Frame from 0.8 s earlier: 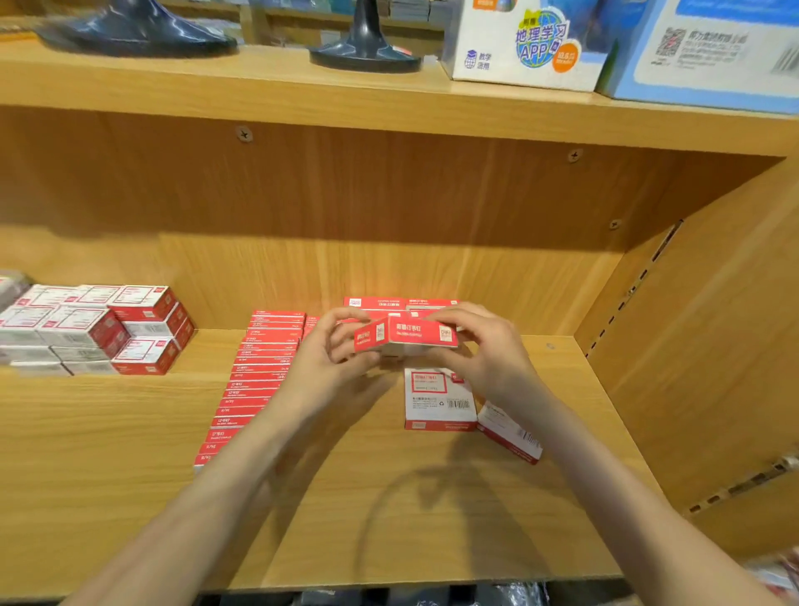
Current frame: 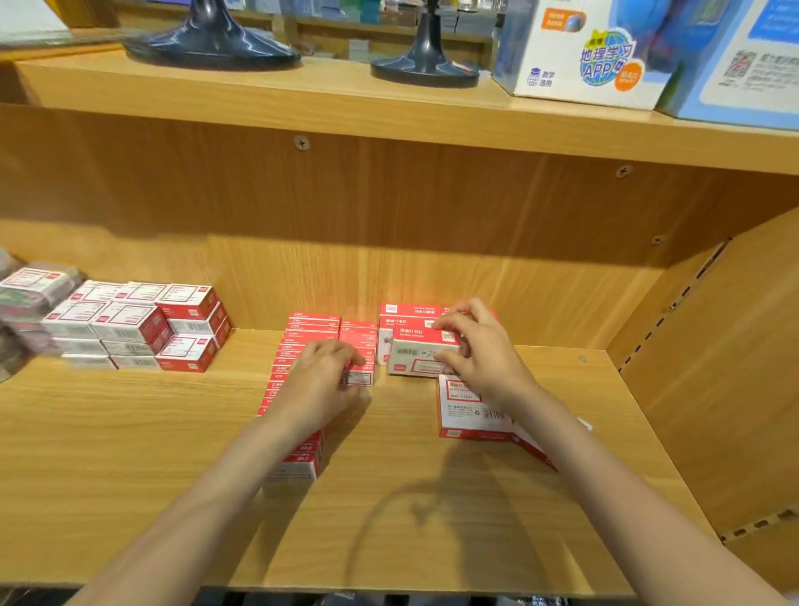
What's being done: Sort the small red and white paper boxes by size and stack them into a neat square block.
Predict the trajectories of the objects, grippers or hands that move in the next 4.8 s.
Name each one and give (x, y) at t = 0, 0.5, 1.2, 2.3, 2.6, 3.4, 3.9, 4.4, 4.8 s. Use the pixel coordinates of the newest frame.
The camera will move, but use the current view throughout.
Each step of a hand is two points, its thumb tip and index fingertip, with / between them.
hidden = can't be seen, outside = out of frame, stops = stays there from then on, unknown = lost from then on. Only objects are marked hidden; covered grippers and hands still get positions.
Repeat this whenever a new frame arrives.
large red and white staple box: (472, 410) (472, 410) (472, 410) (472, 410) (475, 406) (475, 406) (473, 409) (439, 418) (439, 417)
medium red and white staple box: (547, 440) (547, 440) (547, 440) (547, 440) (547, 440) (547, 440) (567, 403) (479, 347) (476, 342)
medium red and white staple box: hidden hidden hidden (477, 361) (477, 355) (473, 324) stops
left hand: (360, 376)/(365, 349) (376, 366)/(367, 320) (382, 353)/(384, 310) (455, 399)/(459, 377) (466, 401)/(468, 364) (465, 437)/(459, 403) (471, 437)/(472, 380) (433, 450)/(432, 390) (434, 445)/(433, 388)
right hand: (434, 349)/(431, 322) (436, 350)/(441, 324) (430, 346)/(431, 313) (533, 419)/(534, 387) (498, 376)/(487, 355) (507, 346)/(518, 328) (551, 418)/(573, 388) (489, 352)/(490, 329) (488, 347)/(502, 328)

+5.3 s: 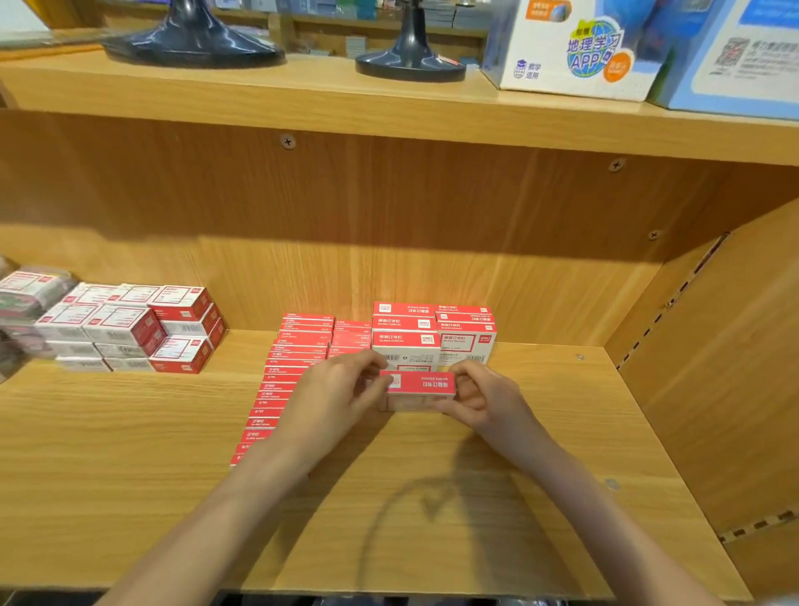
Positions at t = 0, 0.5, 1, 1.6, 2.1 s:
large red and white staple box: (418, 389) (404, 388) (399, 371) stops
left hand: (391, 376)/(387, 368) (349, 387)/(326, 326) (338, 389)/(321, 335) (337, 380)/(338, 341) (338, 368)/(339, 338)
right hand: (431, 403)/(442, 387) (401, 412)/(416, 336) (393, 377)/(411, 309) (394, 384)/(410, 305) (387, 381)/(404, 305)

